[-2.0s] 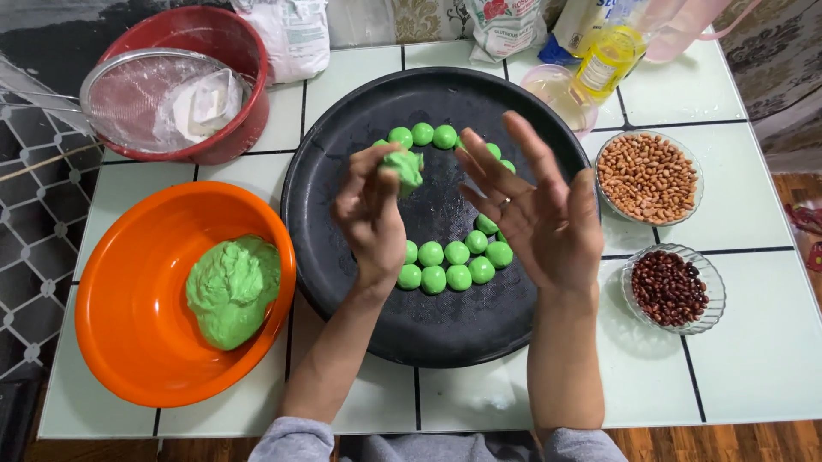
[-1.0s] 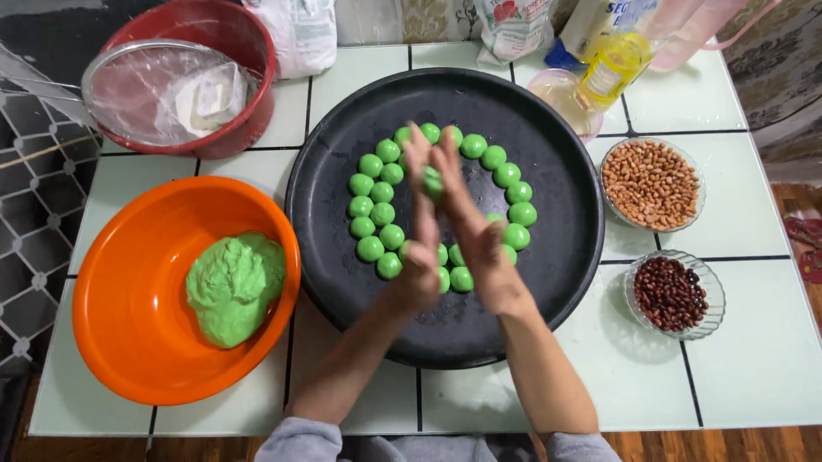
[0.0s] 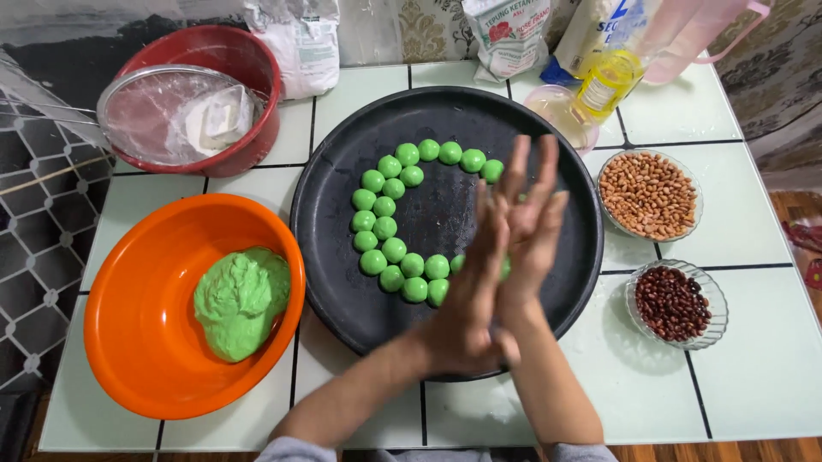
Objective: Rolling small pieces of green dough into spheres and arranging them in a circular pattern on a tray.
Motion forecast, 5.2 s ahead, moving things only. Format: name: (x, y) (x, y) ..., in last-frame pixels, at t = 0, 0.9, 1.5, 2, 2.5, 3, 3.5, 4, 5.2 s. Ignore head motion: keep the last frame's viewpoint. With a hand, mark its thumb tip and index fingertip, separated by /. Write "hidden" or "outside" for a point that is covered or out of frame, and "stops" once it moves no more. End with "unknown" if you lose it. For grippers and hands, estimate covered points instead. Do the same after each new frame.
small piece of green dough: hidden hidden hidden hidden (469, 235) (415, 187) (428, 175) (448, 173) (435, 169)
left hand: (482, 330)/(474, 202) (472, 251)/(446, 157) (413, 247)/(420, 140) (437, 228)/(437, 128) (454, 261)/(470, 161) (394, 168)/(435, 167) (399, 165)/(431, 152) (376, 178)/(384, 188) (422, 173)/(421, 148)
right hand: (567, 188)/(534, 142) (518, 247)/(520, 161) (509, 221)/(517, 144) (526, 168)/(521, 98) (560, 139)/(585, 95) (462, 183)/(468, 161) (434, 187)/(467, 146) (461, 179)/(478, 147) (468, 203)/(500, 142)

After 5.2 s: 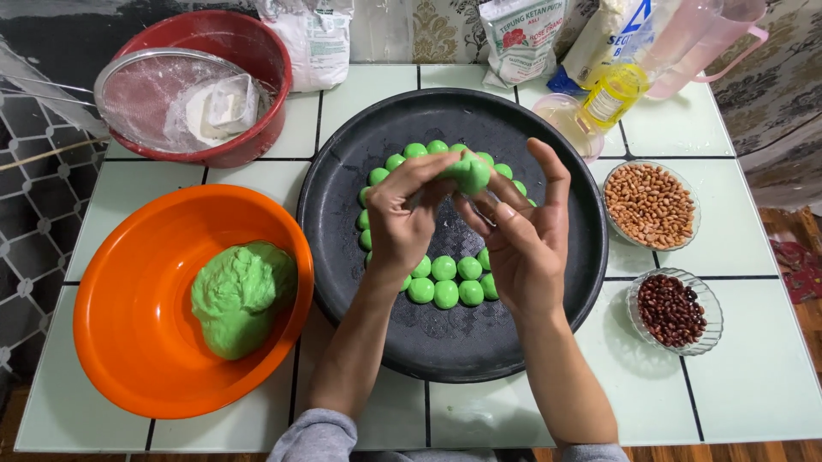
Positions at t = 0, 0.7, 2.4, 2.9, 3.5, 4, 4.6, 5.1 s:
small piece of green dough: (467, 172) (406, 186) (497, 250) (454, 182) (461, 178) (450, 182) (460, 181) (471, 186)
left hand: (454, 175)/(456, 150) (372, 158)/(423, 189) (485, 258)/(524, 185) (455, 178)/(458, 147) (467, 202)/(461, 139) (453, 179)/(451, 151) (462, 183)/(457, 158) (470, 197)/(456, 154)
right hand: (500, 207)/(532, 148) (493, 192)/(500, 152) (625, 191)/(649, 110) (459, 202)/(481, 166) (462, 191)/(496, 155) (457, 197)/(489, 155) (467, 196)/(491, 161) (473, 194)/(502, 157)

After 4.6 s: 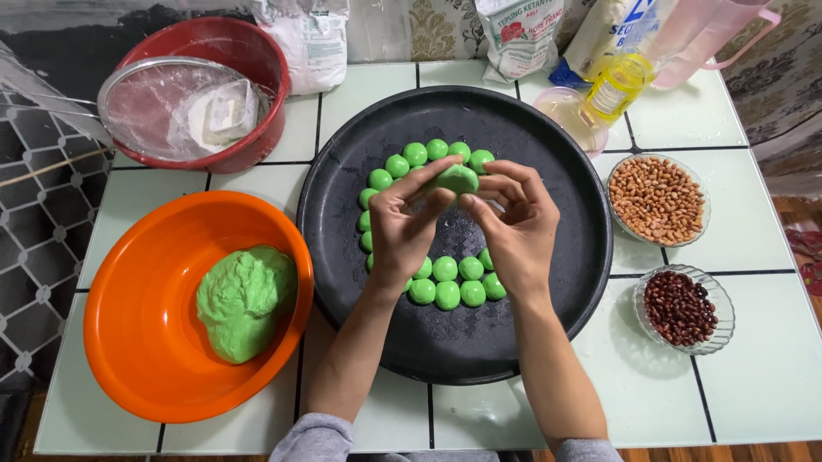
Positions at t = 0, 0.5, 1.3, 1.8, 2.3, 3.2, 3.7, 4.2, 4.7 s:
small piece of green dough: (456, 182) (468, 187) (443, 189) (458, 186) (466, 200) (408, 206) (421, 212) (398, 214) (419, 222)
left hand: (457, 186)/(452, 160) (466, 198)/(452, 155) (453, 180)/(444, 162) (455, 187)/(444, 161) (473, 207)/(461, 166) (321, 164)/(395, 117) (348, 171)/(408, 119) (328, 161)/(382, 116) (338, 163)/(406, 113)
right hand: (464, 197)/(488, 162) (470, 195)/(499, 157) (450, 210)/(477, 161) (450, 202)/(475, 160) (477, 188)/(505, 155) (435, 216)/(427, 187) (429, 211)/(439, 189) (416, 279)/(420, 221) (444, 250)/(442, 192)

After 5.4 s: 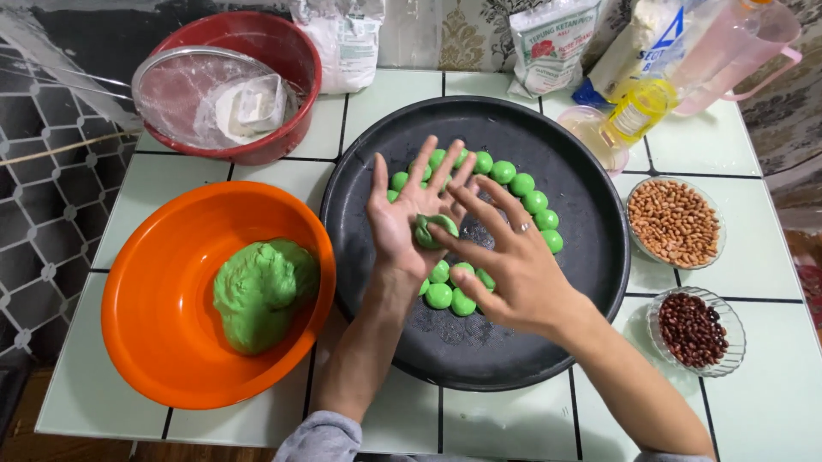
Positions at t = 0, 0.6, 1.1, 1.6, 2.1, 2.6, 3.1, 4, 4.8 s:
small piece of green dough: (435, 231) (438, 220) (440, 211) (438, 217) (418, 219) (429, 216) (425, 218) (425, 206) (443, 194)
left hand: (374, 156)/(436, 137) (413, 153)/(441, 128) (414, 163)/(434, 132) (406, 156)/(445, 132) (385, 154)/(430, 127) (400, 151)/(444, 126) (389, 155)/(446, 130) (376, 156)/(447, 132) (402, 159)/(474, 137)
right hand: (441, 273)/(430, 240) (462, 248)/(457, 202) (432, 258)/(435, 207) (425, 254)/(435, 193) (422, 274)/(422, 216) (434, 254)/(435, 201) (428, 259)/(433, 205) (432, 217)/(429, 184) (436, 216)/(439, 154)

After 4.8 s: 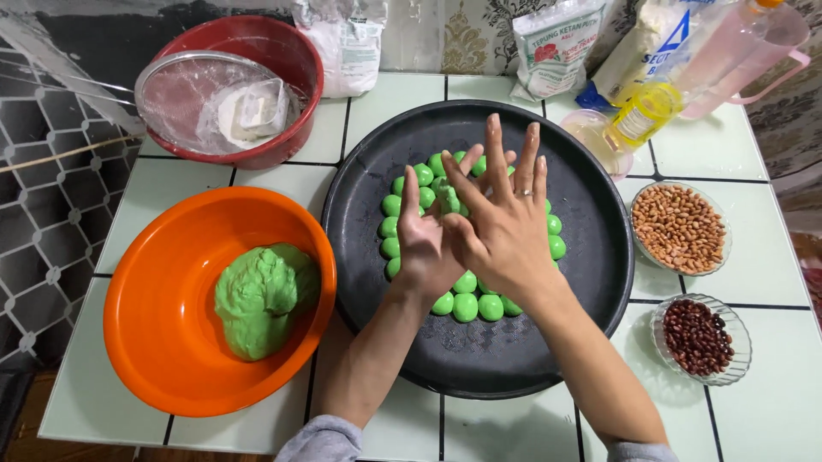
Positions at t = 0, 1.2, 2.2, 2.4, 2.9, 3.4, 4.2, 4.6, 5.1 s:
small piece of green dough: (446, 200) (434, 231) (434, 223) (461, 206) (440, 204) (437, 222) (427, 221) (419, 222) (427, 234)
left hand: (403, 165)/(477, 142) (375, 163)/(449, 124) (386, 167)/(440, 135) (445, 170)/(466, 142) (407, 166)/(444, 138) (407, 160)/(449, 129) (375, 161)/(438, 125) (374, 172)/(419, 143) (379, 156)/(453, 131)
right hand: (438, 223)/(441, 161) (458, 224)/(448, 196) (428, 253)/(434, 191) (449, 210)/(461, 149) (430, 247)/(428, 207) (467, 227)/(466, 186) (446, 227)/(439, 203) (411, 259)/(412, 196) (458, 229)/(445, 187)

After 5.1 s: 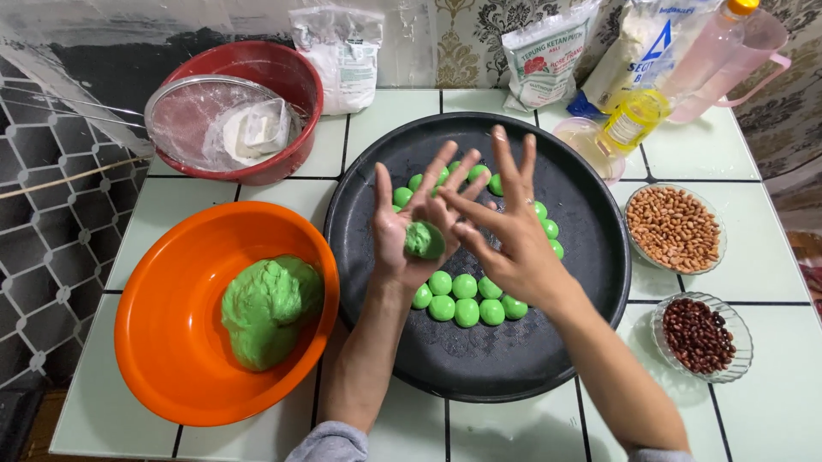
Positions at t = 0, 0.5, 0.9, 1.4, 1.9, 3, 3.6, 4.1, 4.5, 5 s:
small piece of green dough: (424, 240) (409, 240) (417, 236) (420, 224) (409, 235) (415, 226) (398, 224) (405, 227) (413, 229) (408, 238)
left hand: (375, 166)/(446, 141) (363, 169)/(408, 156) (351, 173)/(403, 135) (365, 185)/(384, 143) (349, 177)/(390, 150) (388, 165)/(423, 143) (363, 169)/(399, 145) (354, 171)/(406, 141) (349, 174)/(407, 138) (341, 176)/(398, 135)
right hand: (453, 233)/(439, 194) (411, 285)/(409, 250) (429, 236)/(432, 225) (421, 215)/(419, 203) (398, 289)/(391, 235) (409, 272)/(420, 201) (595, 136)/(597, 148) (580, 137)/(602, 148) (448, 241)/(438, 187) (422, 284)/(410, 251)

